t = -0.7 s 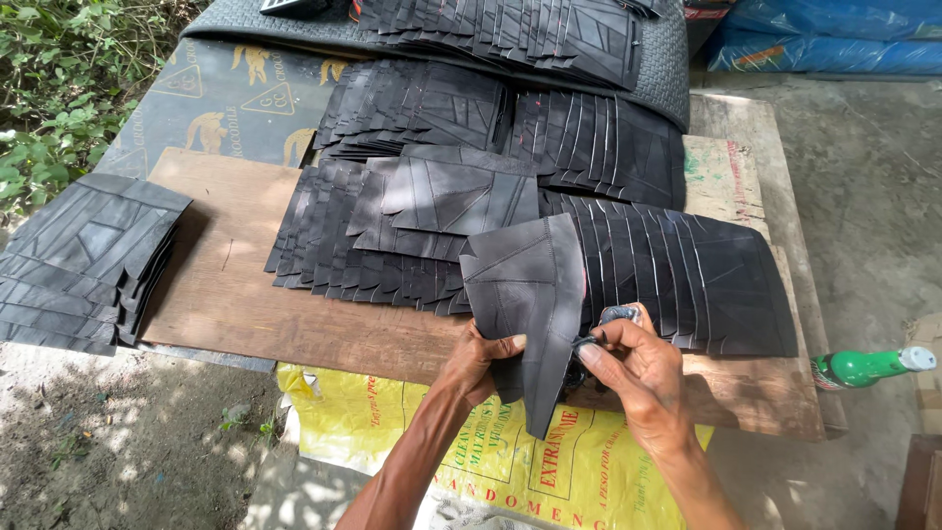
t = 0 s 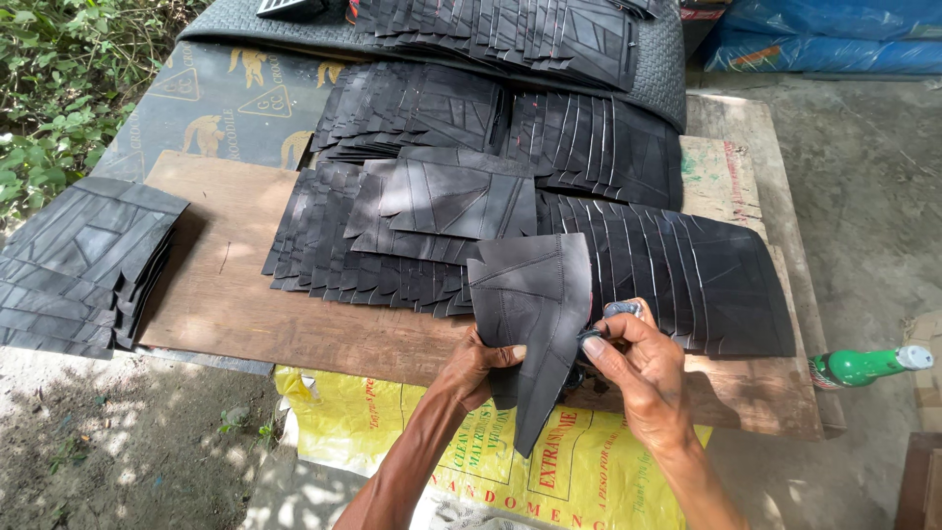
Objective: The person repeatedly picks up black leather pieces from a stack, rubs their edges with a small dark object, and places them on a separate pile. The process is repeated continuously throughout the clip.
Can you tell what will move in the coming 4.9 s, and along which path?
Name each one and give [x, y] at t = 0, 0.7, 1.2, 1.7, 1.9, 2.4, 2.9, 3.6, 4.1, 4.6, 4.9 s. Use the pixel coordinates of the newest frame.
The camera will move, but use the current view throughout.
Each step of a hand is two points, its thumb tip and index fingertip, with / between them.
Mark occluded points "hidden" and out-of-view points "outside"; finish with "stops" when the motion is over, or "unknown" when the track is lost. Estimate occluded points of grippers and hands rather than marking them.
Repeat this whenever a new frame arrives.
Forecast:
black leather piece: [536, 317] [543, 328] [531, 361] [486, 343] [491, 352] [525, 370] [525, 371] [528, 371] [529, 361] [525, 345] [525, 352]
small dark dauber: [590, 337] [600, 332] [623, 304] [575, 368] [576, 369] [601, 321] [605, 322] [602, 317] [594, 339] [584, 344] [592, 331]
left hand: [525, 349]/[520, 323] [528, 364]/[529, 334] [513, 388]/[517, 355] [476, 371]/[475, 340] [481, 377]/[483, 351] [509, 399]/[512, 364] [508, 400]/[512, 363] [510, 401]/[511, 363] [512, 390]/[510, 356] [514, 377]/[509, 343] [516, 382]/[513, 347]
right hand: [592, 339]/[593, 333] [602, 341]/[602, 333] [628, 315]/[628, 307] [583, 372]/[575, 361] [582, 380]/[579, 359] [607, 336]/[602, 327] [613, 336]/[608, 328] [608, 329]/[605, 323] [597, 350]/[596, 338] [584, 356]/[583, 350] [595, 340]/[590, 332]

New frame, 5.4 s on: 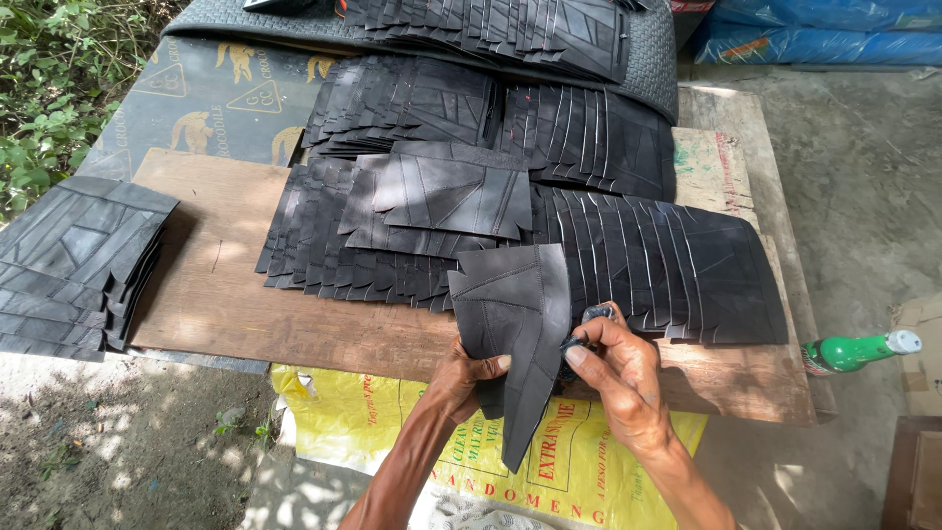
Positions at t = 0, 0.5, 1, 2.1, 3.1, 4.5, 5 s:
black leather piece: [518, 328] [520, 336] [520, 326] [513, 311] [509, 296] [213, 195] [98, 193]
small dark dauber: [573, 346] [585, 324] [578, 326] [564, 311] [552, 345] hidden hidden
left hand: [510, 361]/[509, 333] [511, 367]/[504, 334] [511, 359]/[507, 332] [513, 351]/[512, 324] [505, 339]/[504, 318] [183, 213]/[148, 184] [70, 209]/[37, 210]
right hand: [574, 357]/[573, 352] [586, 334]/[586, 326] [579, 334]/[576, 334] [570, 324]/[566, 325] [553, 355]/[549, 359] unknown

